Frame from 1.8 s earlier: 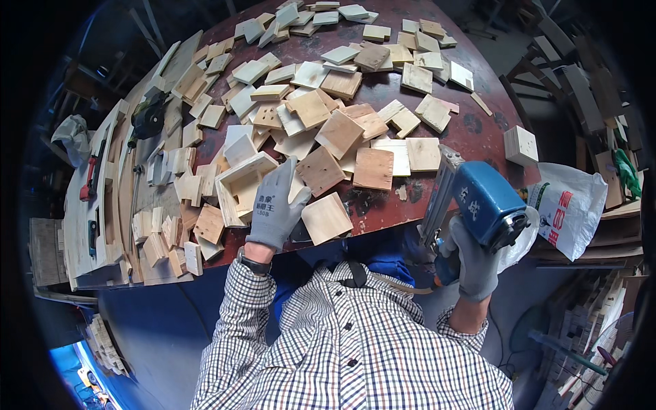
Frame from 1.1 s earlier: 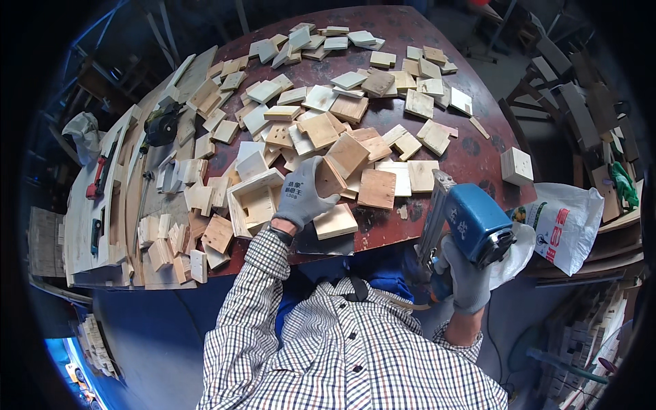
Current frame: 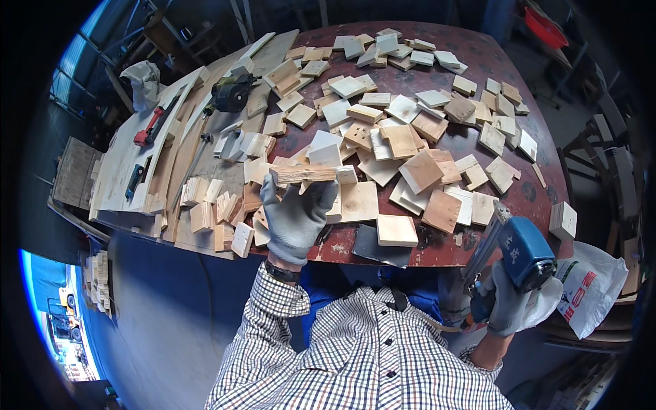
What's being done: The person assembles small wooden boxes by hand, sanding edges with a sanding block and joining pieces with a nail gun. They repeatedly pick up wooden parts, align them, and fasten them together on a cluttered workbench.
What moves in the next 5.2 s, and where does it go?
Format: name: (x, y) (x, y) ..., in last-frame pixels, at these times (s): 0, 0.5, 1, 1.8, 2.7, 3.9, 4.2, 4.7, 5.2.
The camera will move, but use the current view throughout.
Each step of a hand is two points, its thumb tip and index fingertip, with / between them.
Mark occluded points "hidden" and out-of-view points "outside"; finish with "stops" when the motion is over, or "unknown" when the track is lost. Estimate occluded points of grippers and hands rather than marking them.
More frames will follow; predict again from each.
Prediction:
brown wooden square with nail holes: (303, 175) (325, 204) (322, 201) stops
left hand: (267, 177)/(310, 162) (331, 224)/(325, 177) (324, 221)/(313, 194) (332, 213)/(308, 188) (323, 219)/(332, 201) (319, 221)/(317, 183) (318, 217)/(340, 195) (336, 224)/(343, 211) (350, 196)/(338, 191)

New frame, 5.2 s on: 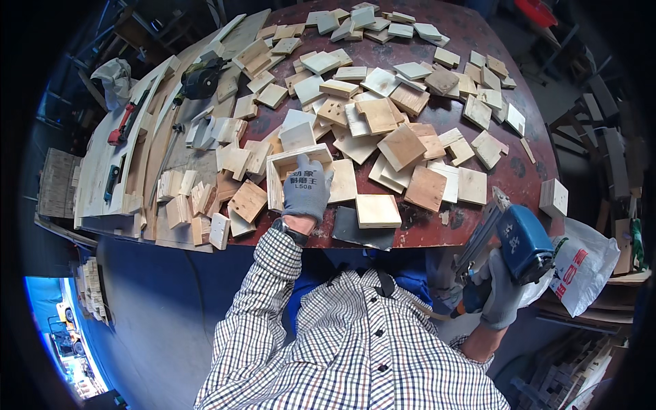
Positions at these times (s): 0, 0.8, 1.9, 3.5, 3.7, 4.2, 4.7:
blue pneumatic nail gun: (515, 246) (514, 241) (513, 241) (515, 255) (519, 254) stops
brown wooden square with nail holes: (299, 181) (293, 182) (293, 182) (291, 173) (291, 177) (330, 169) (357, 173)
left hand: (328, 176)/(315, 171) (296, 209)/(288, 183) (310, 201)/(272, 171) (304, 187)/(277, 178) (308, 194)/(279, 177) (330, 193)/(320, 165) (354, 173)/(347, 162)

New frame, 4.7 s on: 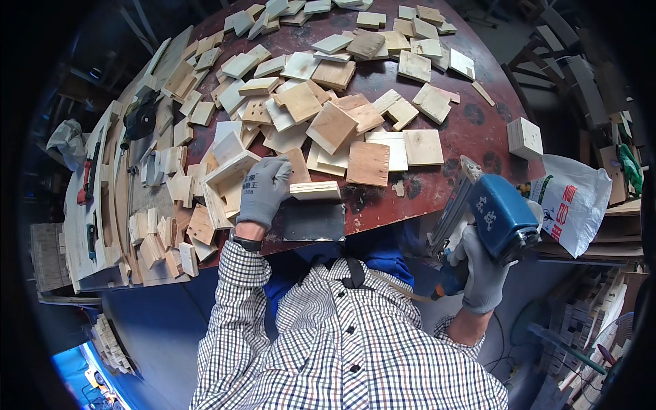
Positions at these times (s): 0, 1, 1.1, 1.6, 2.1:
blue pneumatic nail gun: (492, 218) (501, 218) (498, 217) (497, 217) (489, 205)
reddish wooden square: (368, 164) (356, 172) (275, 177) (240, 194) (241, 189)
left hand: (290, 168)/(283, 158) (363, 195)/(367, 133) (295, 192)/(266, 140) (253, 214)/(225, 182) (251, 208)/(225, 196)
right hand: (464, 232)/(466, 228) (480, 227)/(480, 224) (477, 229)/(478, 224) (474, 226)/(476, 222) (468, 218)/(471, 210)

